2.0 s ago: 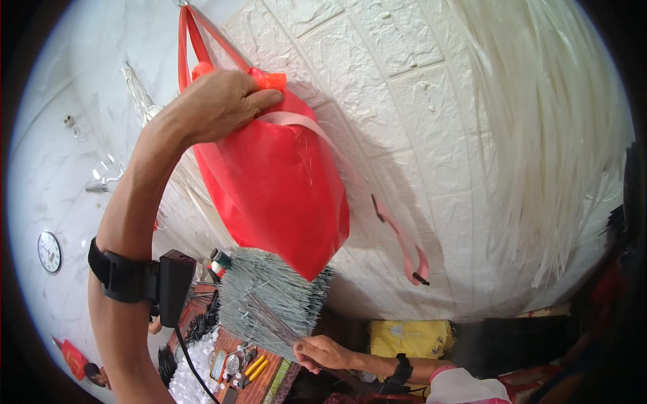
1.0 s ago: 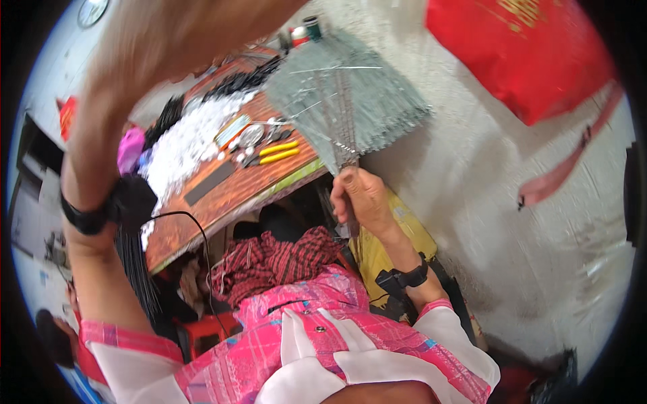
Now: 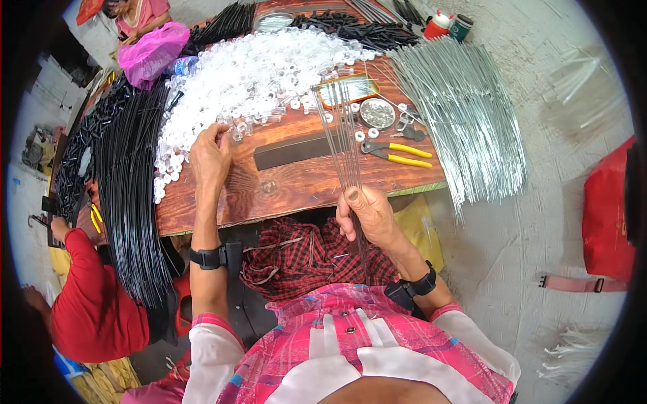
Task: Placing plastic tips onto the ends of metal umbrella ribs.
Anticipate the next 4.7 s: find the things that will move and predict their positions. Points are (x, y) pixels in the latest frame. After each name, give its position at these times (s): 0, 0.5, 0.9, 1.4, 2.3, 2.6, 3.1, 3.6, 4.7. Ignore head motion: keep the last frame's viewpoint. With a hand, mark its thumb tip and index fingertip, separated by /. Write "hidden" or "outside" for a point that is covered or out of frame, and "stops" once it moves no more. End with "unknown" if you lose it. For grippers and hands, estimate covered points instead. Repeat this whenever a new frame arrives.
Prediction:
bundle of thin metal umbrella ribs: (351, 184) (343, 180) (346, 181) (381, 185) (370, 183) (364, 186) (367, 189) (368, 190) (354, 196)
left hand: (224, 134)/(224, 127) (260, 123)/(260, 113) (265, 122)/(259, 114) (353, 125)/(351, 122) (143, 75)/(135, 73) (143, 100)/(137, 93) (271, 124)/(274, 117) (262, 122)/(264, 110) (177, 164)/(170, 158)
right hand: (350, 189)/(341, 215) (349, 182)/(339, 208) (353, 188)/(341, 214) (377, 188)/(367, 211) (369, 191)/(358, 210) (363, 192)/(356, 212) (368, 198)/(354, 220) (372, 197)/(358, 219) (353, 202)/(344, 222)

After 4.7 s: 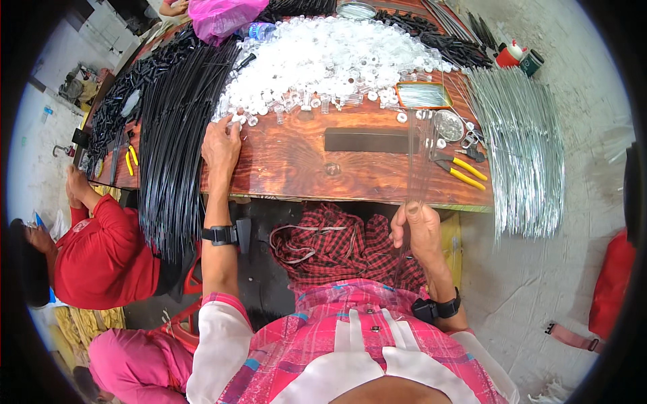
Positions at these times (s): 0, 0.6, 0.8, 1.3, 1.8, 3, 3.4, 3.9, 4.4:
bundle of thin metal umbrella ribs: (414, 199) (388, 197) (377, 200) (376, 177) (368, 183) (367, 187) (365, 186) (363, 189) (362, 191)
small white plastic cap: hidden (327, 133) (344, 125) (335, 88) (328, 85) (336, 100) (332, 103) (328, 103) (326, 107)
left hand: (234, 124)/(228, 117) (324, 134)/(331, 123) (336, 133)/(343, 115) (325, 100)/(333, 76) (318, 94)/(326, 71) (331, 111)/(332, 84) (332, 116)/(331, 86) (329, 118)/(327, 87) (327, 120)/(325, 91)
right hand: (414, 204)/(398, 222) (392, 209)/(379, 229) (385, 213)/(372, 235) (381, 186)/(364, 209) (373, 196)/(358, 217) (373, 200)/(356, 222) (370, 200)/(354, 221) stops

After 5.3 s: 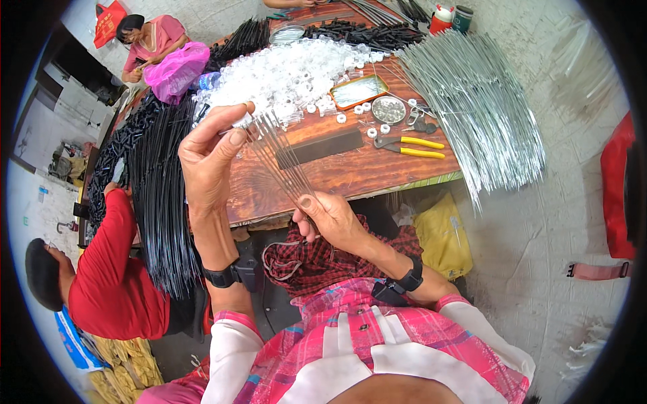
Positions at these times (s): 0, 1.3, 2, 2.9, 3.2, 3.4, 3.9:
bundle of thin metal umbrella ribs: (299, 192) (297, 214) (297, 209) (295, 215) (291, 217) (294, 205) (292, 206)
small white plastic cap: (242, 120) (250, 167) (251, 162) (250, 170) (245, 173) (253, 159) (248, 160)
left hand: (245, 136)/(244, 111) (250, 182)/(249, 160) (249, 176)/(247, 153) (243, 183)/(241, 164) (242, 182)/(240, 155) (249, 167)/(243, 137) (257, 171)/(250, 147)
right hand: (305, 199)/(300, 222) (301, 220)/(298, 222) (286, 194)/(291, 197) (283, 196)/(285, 205) (278, 203)/(279, 216) (279, 196)/(284, 206) (283, 196)/(286, 191)

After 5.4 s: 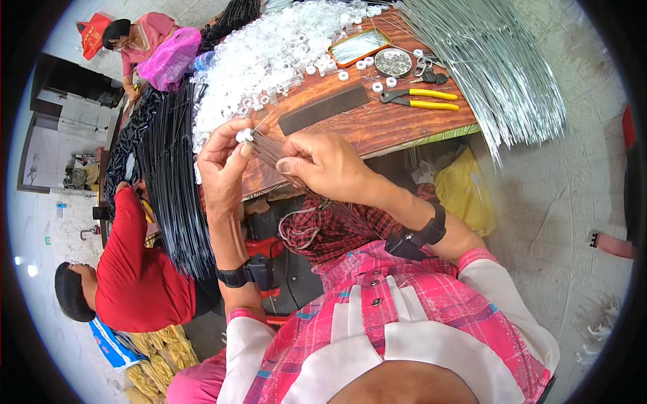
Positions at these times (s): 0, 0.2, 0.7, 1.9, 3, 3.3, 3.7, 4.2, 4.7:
right hand: (282, 160)/(294, 156) (280, 166)/(291, 171) (284, 167)/(293, 167) (280, 169)/(289, 177) (276, 175)/(287, 181) (282, 170)/(291, 176) (292, 163)/(299, 167) (288, 165)/(296, 172) (289, 171)/(297, 172)

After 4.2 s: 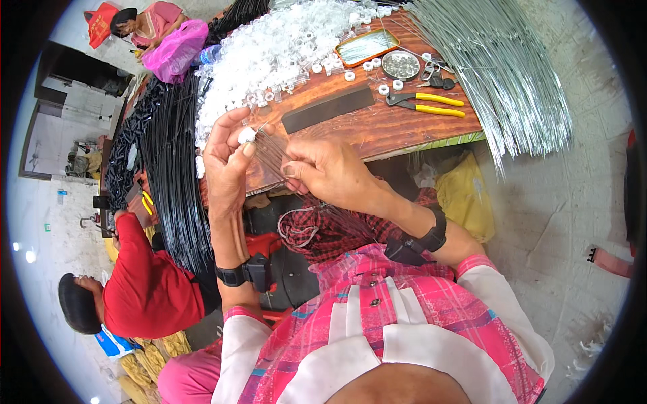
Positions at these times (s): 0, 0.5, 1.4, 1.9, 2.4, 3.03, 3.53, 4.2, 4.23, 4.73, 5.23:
small white plastic cap: (247, 135) (243, 139) (248, 120) (250, 132) (250, 130) (247, 133) (246, 135) (248, 136) (248, 136) (243, 116) (241, 131)
left hand: (256, 144)/(248, 115) (263, 146)/(249, 123) (257, 130)/(251, 103) (262, 144)/(255, 117) (265, 140)/(259, 116) (263, 141)/(255, 115) (261, 144)/(254, 118) (265, 139)/(258, 119) (264, 140)/(258, 119) (255, 127)/(256, 97) (256, 140)/(254, 105)
right hand: (290, 164)/(298, 172) (290, 171)/(298, 172) (330, 202)/(332, 192) (333, 204)/(335, 197) (331, 202)/(334, 195) (331, 202)/(335, 195) (327, 203)/(335, 196) (324, 205)/(330, 199) (324, 205)/(330, 199) (320, 204)/(333, 196) (327, 198)/(335, 192)

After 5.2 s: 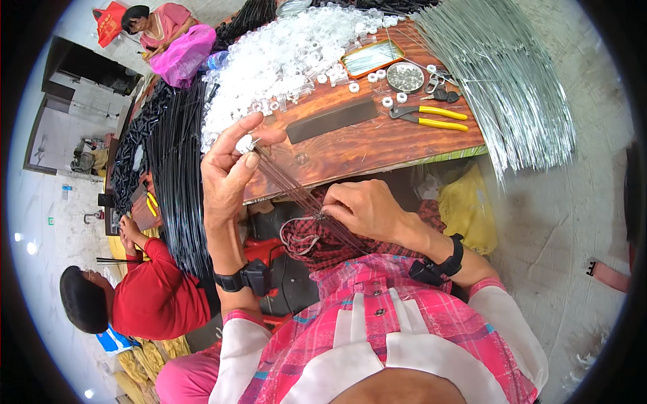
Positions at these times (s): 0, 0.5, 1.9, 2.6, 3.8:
bundle of thin metal umbrella ribs: (303, 198) (302, 203) (301, 194) (320, 192) (324, 191)
small white plastic cap: (245, 144) (230, 145) (247, 142) (279, 128) (288, 124)
left hand: (259, 153)/(257, 119) (239, 155)/(239, 124) (263, 149)/(264, 132) (296, 134)/(297, 128) (304, 130)/(304, 124)
right hand: (328, 210)/(336, 204) (329, 216)/(334, 207) (332, 212)/(333, 207) (320, 127)/(308, 114) (325, 121)/(311, 111)

